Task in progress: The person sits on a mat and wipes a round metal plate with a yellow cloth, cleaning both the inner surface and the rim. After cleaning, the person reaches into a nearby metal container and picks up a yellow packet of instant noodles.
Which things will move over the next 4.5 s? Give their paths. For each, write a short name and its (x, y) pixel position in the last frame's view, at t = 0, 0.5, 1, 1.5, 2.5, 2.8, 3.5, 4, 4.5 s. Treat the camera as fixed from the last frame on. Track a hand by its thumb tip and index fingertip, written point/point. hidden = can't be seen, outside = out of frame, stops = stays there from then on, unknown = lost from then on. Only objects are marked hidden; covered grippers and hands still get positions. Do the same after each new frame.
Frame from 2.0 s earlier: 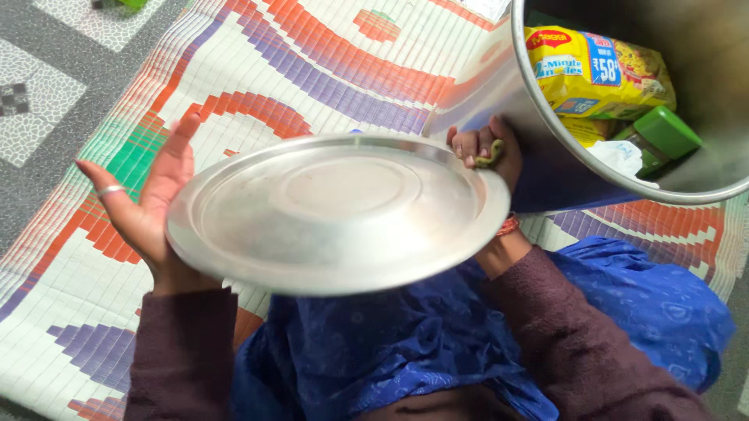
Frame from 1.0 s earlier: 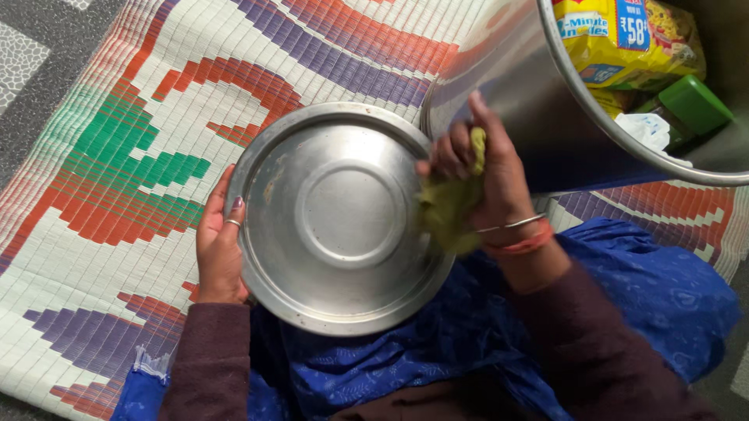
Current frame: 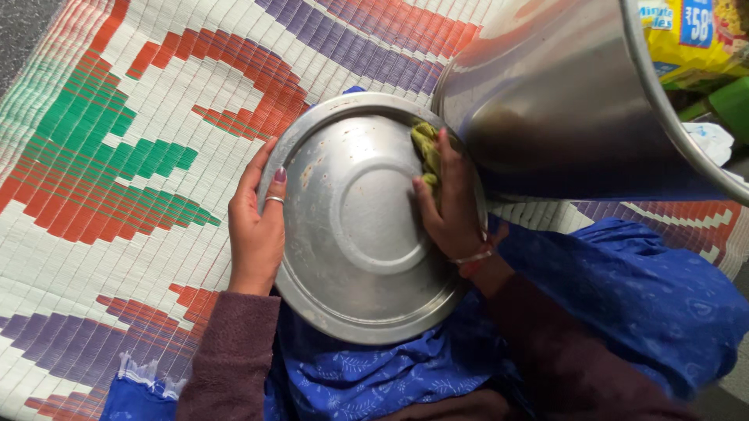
yellow cloth: (427, 152) (326, 129) (305, 240) (346, 118) (369, 277) (303, 198) (327, 180) (406, 208) (326, 139)
left hand: (283, 172)/(278, 142) (272, 166)/(274, 143) (246, 169)/(274, 146) (277, 178)/(268, 145) (278, 177)/(270, 144) (275, 176)/(268, 144) (277, 173)/(273, 142) (284, 173)/(279, 142) (277, 175)/(273, 143)
right hand: (417, 180)/(435, 134) (325, 190)/(309, 145) (334, 303)/(294, 267) (326, 170)/(332, 117) (388, 342)/(360, 297) (322, 265)/(290, 224) (334, 244)/(316, 198) (380, 263)/(391, 213) (327, 197)/(310, 150)

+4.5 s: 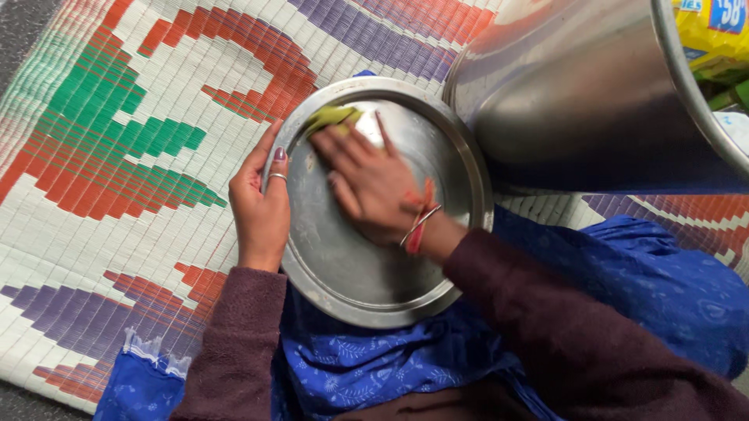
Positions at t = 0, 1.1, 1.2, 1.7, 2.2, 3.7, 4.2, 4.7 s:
yellow cloth: (332, 120) (465, 314) (424, 280) (326, 255) (356, 139) (326, 128) (280, 129) (292, 162)
left hand: (282, 156)/(279, 123) (290, 155)/(286, 125) (290, 155)/(285, 124) (287, 154)/(285, 126) (291, 148)/(287, 126) (252, 148)/(288, 125) (287, 150)/(300, 179) (330, 177)/(334, 175)
right hand: (332, 180)/(316, 132) (438, 273)/(440, 259) (421, 294)/(425, 276) (328, 274)/(310, 252) (347, 156)/(356, 107) (319, 163)/(301, 148) (294, 160)/(276, 112) (284, 150)/(294, 137)

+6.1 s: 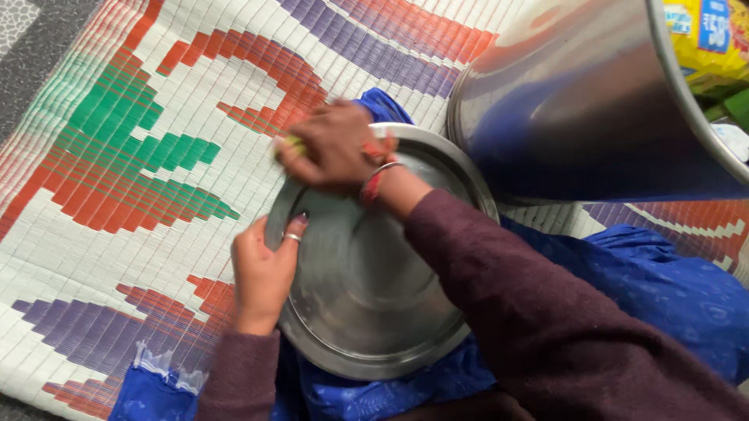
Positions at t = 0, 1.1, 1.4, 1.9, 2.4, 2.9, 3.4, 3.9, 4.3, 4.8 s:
round steel plate: (380, 251) (380, 250) (379, 256) (384, 251) (383, 251) (384, 240) (389, 234) (390, 230) (392, 230) (385, 226)
yellow cloth: (294, 146) (283, 154) (339, 127) (440, 143) (354, 124) (468, 180) (427, 119) (403, 109) (485, 182) (426, 117)
left hand: (304, 219)/(301, 227) (307, 202)/(307, 184) (301, 225)/(299, 220) (307, 230)/(267, 211) (359, 188)/(333, 126) (392, 194)/(340, 122) (393, 186)/(355, 118) (392, 182)/(354, 114) (394, 184)/(357, 117) (366, 199)/(305, 137)
right hand: (277, 148)/(308, 157) (268, 162)/(308, 154) (320, 125)/(341, 133) (410, 138)/(440, 136) (360, 151)/(347, 94) (458, 170)/(473, 148) (416, 137)/(429, 103) (405, 137)/(412, 82) (474, 174)/(494, 143) (430, 93)/(409, 92)

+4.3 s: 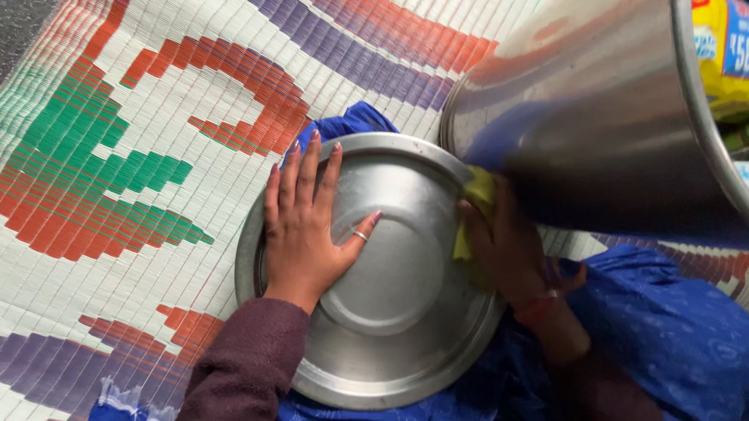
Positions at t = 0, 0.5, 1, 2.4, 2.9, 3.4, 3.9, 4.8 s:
round steel plate: (372, 269) (365, 262) (353, 280) (350, 272) (318, 287) (340, 277) (355, 160) (344, 46)
yellow cloth: (475, 213) (412, 139) (412, 168) (454, 215) (427, 229) (465, 221) (503, 137) (369, 74)
left hand: (376, 216)/(333, 145) (345, 233)/(274, 167) (366, 229)/(297, 134) (373, 212)/(332, 120) (370, 218)/(335, 129) (428, 273)/(386, 195) (347, 186)/(345, 195) (264, 72)/(241, 45)
right hand: (463, 205)/(485, 170) (417, 114)/(394, 112) (402, 176)/(418, 150) (435, 200)/(440, 164) (410, 214)/(422, 192) (459, 191)/(450, 196) (506, 122)/(464, 120) (360, 97)/(373, 53)

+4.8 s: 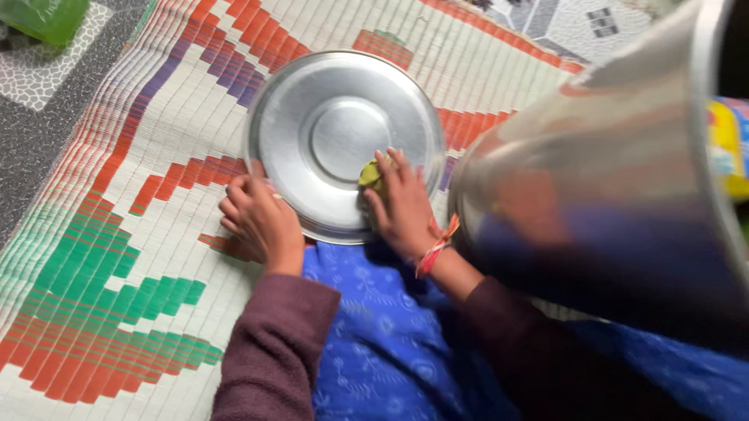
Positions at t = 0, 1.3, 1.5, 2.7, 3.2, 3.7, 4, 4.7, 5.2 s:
round steel plate: (344, 145) (347, 141) (346, 141) (346, 143) (347, 143) (347, 142) (348, 143) (347, 142) (357, 156)
yellow cloth: (373, 174) (307, 169) (284, 125) (336, 73) (347, 192) (352, 80) (403, 151) (343, 78) (402, 154)
left hand: (269, 181)/(245, 160) (283, 188)/(256, 158) (283, 189)/(256, 159) (283, 188)/(258, 160) (283, 192)/(257, 160) (284, 192)/(258, 160) (284, 191)/(258, 160) (283, 190)/(259, 159) (287, 202)/(279, 182)
right hand: (367, 196)/(375, 155) (305, 197)/(295, 152) (284, 152)/(273, 112) (342, 91)/(324, 60) (358, 217)/(338, 197) (354, 99)/(351, 82) (409, 178)/(396, 154) (353, 98)/(339, 78) (407, 171)/(397, 152)

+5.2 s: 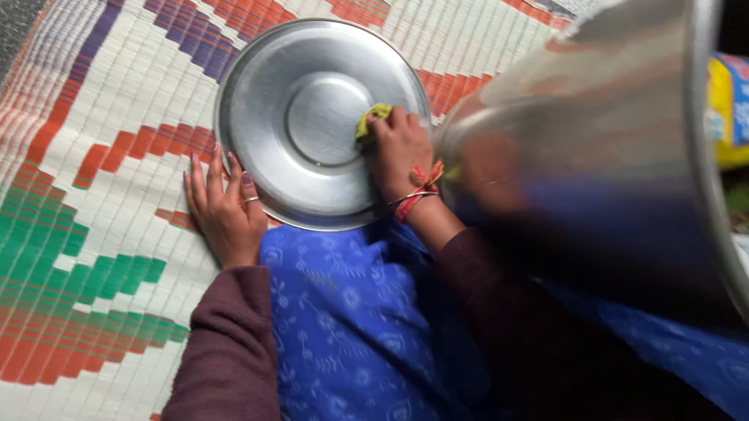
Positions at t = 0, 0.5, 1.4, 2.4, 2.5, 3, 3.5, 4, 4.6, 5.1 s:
round steel plate: (324, 124) (316, 142) (319, 143) (317, 141) (317, 141) (319, 140) (318, 141) (318, 143) (318, 145) (318, 138)
yellow cloth: (373, 122) (285, 194) (343, 187) (365, 130) (356, 139) (304, 202) (269, 61) (291, 64) (341, 42) (402, 121)
left hand: (248, 175)/(239, 153) (269, 244)/(261, 221) (271, 241)/(262, 219) (272, 240)/(261, 219) (269, 240)/(261, 217) (272, 242)/(263, 220) (279, 240)/(262, 222) (279, 244)/(261, 225) (280, 242)/(263, 223) (272, 237)/(259, 214)
right hand: (380, 140)/(368, 119) (300, 206)/(282, 199) (349, 202)/(341, 192) (366, 169)/(345, 137) (358, 187)/(339, 152) (320, 227)/(297, 218) (282, 97)/(256, 66) (267, 114)/(264, 68) (308, 80)/(327, 28) (374, 158)/(392, 113)

